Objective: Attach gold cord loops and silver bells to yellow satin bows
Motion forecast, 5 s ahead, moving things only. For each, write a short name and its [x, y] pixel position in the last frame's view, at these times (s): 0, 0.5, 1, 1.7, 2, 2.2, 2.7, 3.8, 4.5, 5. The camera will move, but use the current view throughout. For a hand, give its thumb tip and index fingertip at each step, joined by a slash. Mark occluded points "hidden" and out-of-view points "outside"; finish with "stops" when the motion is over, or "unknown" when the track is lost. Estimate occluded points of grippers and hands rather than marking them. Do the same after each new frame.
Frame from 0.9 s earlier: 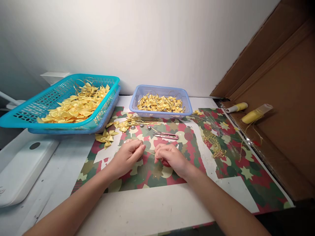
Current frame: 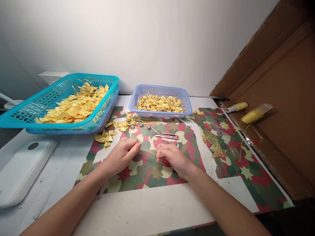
gold cord loop: [149, 151] [150, 150] [153, 157] [153, 156] [153, 157] [154, 157] [153, 153] [157, 176] [162, 156] [163, 169]
yellow satin bow: hidden hidden hidden hidden hidden hidden hidden hidden [125, 140] [137, 142]
left hand: [140, 144]/[130, 154] [140, 146]/[141, 148] [152, 154]/[142, 167] [150, 153]/[143, 165] [152, 154]/[144, 167] [151, 154]/[142, 166] [148, 152]/[138, 164] [172, 207]/[163, 215] [126, 145]/[126, 141] [134, 143]/[132, 146]
right hand: [159, 155]/[159, 163] [160, 154]/[160, 163] [156, 160]/[156, 163] [159, 158]/[158, 160] [157, 157]/[157, 162] [160, 156]/[161, 162] [160, 156]/[158, 155] [156, 149]/[157, 157] [167, 139]/[165, 145] [159, 144]/[159, 148]

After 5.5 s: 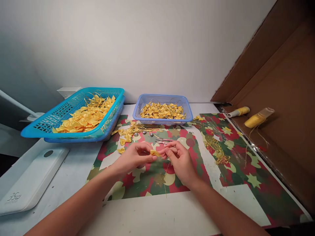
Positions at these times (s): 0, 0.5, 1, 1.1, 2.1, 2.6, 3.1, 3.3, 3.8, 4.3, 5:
gold cord loop: [166, 173] [164, 172] [162, 174] [162, 174] [163, 175] [163, 176] [164, 178] [164, 178] [163, 177] [164, 179] [173, 146]
left hand: [158, 158]/[152, 159] [152, 154]/[151, 149] [152, 161]/[155, 150] [152, 162]/[155, 151] [153, 162]/[155, 151] [154, 164]/[157, 152] [156, 162]/[158, 151] [155, 158]/[157, 150] [158, 159]/[160, 148] [160, 163]/[165, 153] [154, 159]/[160, 149]
right hand: [165, 147]/[165, 149] [163, 155]/[162, 157] [162, 159]/[159, 163] [162, 159]/[158, 163] [163, 160]/[158, 164] [162, 162]/[157, 165] [160, 160]/[157, 161] [161, 157]/[158, 160] [162, 155]/[159, 154] [162, 155]/[158, 160] [189, 139]/[187, 142]

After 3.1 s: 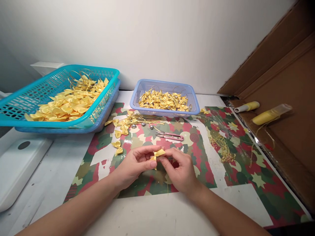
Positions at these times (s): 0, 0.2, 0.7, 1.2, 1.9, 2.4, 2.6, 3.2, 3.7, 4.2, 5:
gold cord loop: [166, 178] [166, 179] [167, 179] [167, 181] [182, 144] [166, 145] [167, 144] [167, 148] [167, 147] [166, 147] [170, 159]
small silver bell: [152, 127] [152, 127] [152, 127] [152, 127] [152, 127] [154, 127] [161, 138] [165, 145] [166, 147] [166, 148] [173, 169]
left hand: [158, 161]/[160, 148] [157, 156]/[159, 146] [160, 157]/[163, 144] [162, 162]/[168, 150] [155, 156]/[162, 144] [155, 129]/[156, 129] [162, 133]/[161, 133] [169, 151]/[166, 143] [166, 147]/[167, 147] [164, 146]/[162, 150] [157, 156]/[154, 160]
right hand: [162, 157]/[159, 159] [162, 154]/[159, 157] [165, 153]/[161, 152] [165, 153]/[160, 159] [203, 137]/[199, 141] [170, 143]/[166, 145] [170, 143]/[166, 145] [169, 147]/[167, 151] [166, 148]/[168, 149] [164, 151]/[166, 147] [172, 149]/[173, 162]

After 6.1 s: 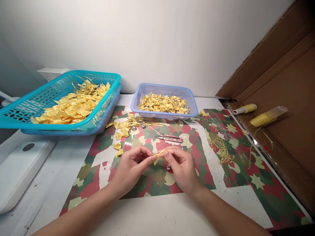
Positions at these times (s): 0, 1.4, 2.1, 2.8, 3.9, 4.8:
gold cord loop: [165, 158] hidden hidden hidden [169, 151] [166, 158]
yellow satin bow: [159, 155] [157, 156] [159, 157] [158, 163] [154, 162] hidden
small silver bell: [168, 167] hidden hidden hidden [149, 161] hidden
left hand: [157, 156]/[152, 160] [156, 160]/[155, 162] [152, 164]/[156, 166] [153, 163]/[158, 168] [153, 154]/[155, 157] [161, 182]/[161, 188]
right hand: [164, 152]/[158, 158] [160, 162]/[167, 172] [159, 160]/[162, 169] [160, 158]/[158, 163] [190, 128]/[191, 136] [179, 127]/[180, 132]

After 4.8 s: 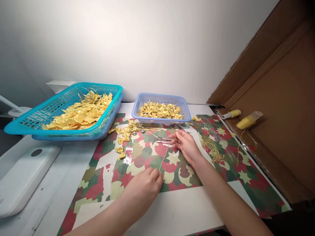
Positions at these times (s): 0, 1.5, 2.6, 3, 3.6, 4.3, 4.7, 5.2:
gold cord loop: [164, 157] [160, 169] stops
gold twist tie: hidden hidden [158, 128] [155, 139] [158, 147] [156, 147] [153, 154] [154, 157]
left hand: [160, 181]/[160, 186] [150, 171]/[156, 167] [147, 142]/[148, 130] [148, 141]/[147, 143] [151, 149]/[150, 154] [151, 148]/[153, 143] [149, 149]/[150, 144] [152, 152]/[152, 147]
right hand: [174, 130]/[175, 135] [152, 137]/[154, 136] [172, 129]/[168, 128] [169, 141]/[167, 145] [165, 149]/[162, 150] [161, 149]/[159, 148] [158, 154]/[162, 154] [158, 155]/[161, 155]

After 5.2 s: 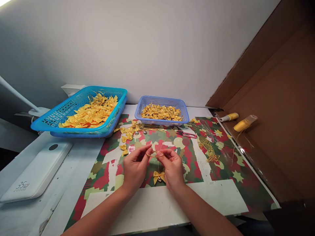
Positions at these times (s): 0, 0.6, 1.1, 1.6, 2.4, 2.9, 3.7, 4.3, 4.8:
gold cord loop: [158, 165] [158, 165] [158, 165] hidden hidden [161, 150] [159, 147] hidden hidden
yellow satin bow: [159, 176] [159, 176] [159, 176] [159, 176] [158, 164] [160, 164] [161, 157] [158, 158] [161, 157]
small silver bell: [159, 180] [159, 180] [159, 180] [159, 180] [158, 166] [161, 168] [162, 160] hidden hidden
gold twist tie: [154, 154] [155, 153] [157, 153] [156, 165] [163, 154] [164, 168] [166, 161] [160, 166] [160, 167]
left hand: [152, 149]/[152, 146] [153, 151]/[153, 148] [155, 153]/[155, 155] [153, 154]/[154, 157] [158, 168]/[156, 162] [154, 167]/[154, 164] [159, 163]/[151, 169] [156, 160]/[152, 168] [155, 159]/[158, 160]
right hand: [158, 152]/[160, 153] [157, 152]/[160, 153] [158, 153]/[160, 154] [160, 156]/[158, 156] [167, 153]/[166, 155] [166, 167]/[164, 170] [165, 156]/[164, 159] [163, 159]/[162, 163] [164, 159]/[162, 163]

